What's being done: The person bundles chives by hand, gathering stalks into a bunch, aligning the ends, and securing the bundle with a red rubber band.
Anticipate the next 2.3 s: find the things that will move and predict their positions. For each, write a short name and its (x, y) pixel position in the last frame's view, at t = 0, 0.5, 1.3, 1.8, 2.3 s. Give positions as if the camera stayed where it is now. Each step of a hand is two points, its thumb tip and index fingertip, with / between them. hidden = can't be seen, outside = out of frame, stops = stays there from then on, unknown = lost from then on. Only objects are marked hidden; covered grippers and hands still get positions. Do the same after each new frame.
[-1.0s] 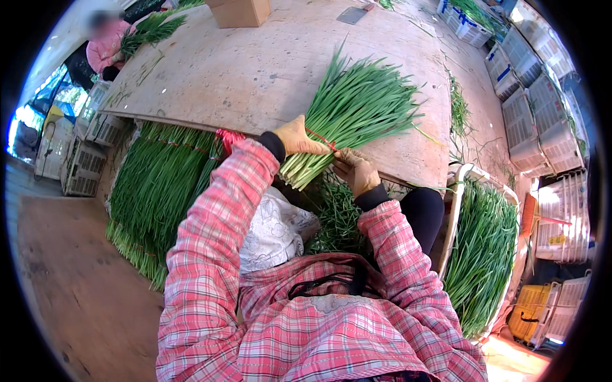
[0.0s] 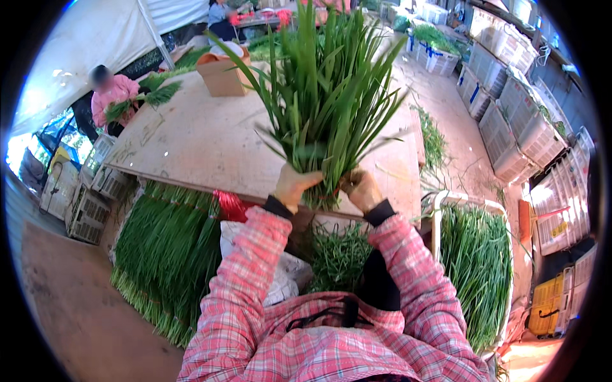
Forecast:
bunch of green chives: (327, 110) (359, 97) (356, 170) (342, 161) (347, 156)
left hand: (322, 175)/(324, 159) (345, 153)/(342, 126) (321, 211)/(304, 170) (330, 201)/(304, 163) (320, 186)/(306, 157)
right hand: (340, 187)/(341, 187) (338, 173)/(338, 168) (338, 205)/(338, 204) (333, 185)/(326, 184) (322, 175)/(319, 179)

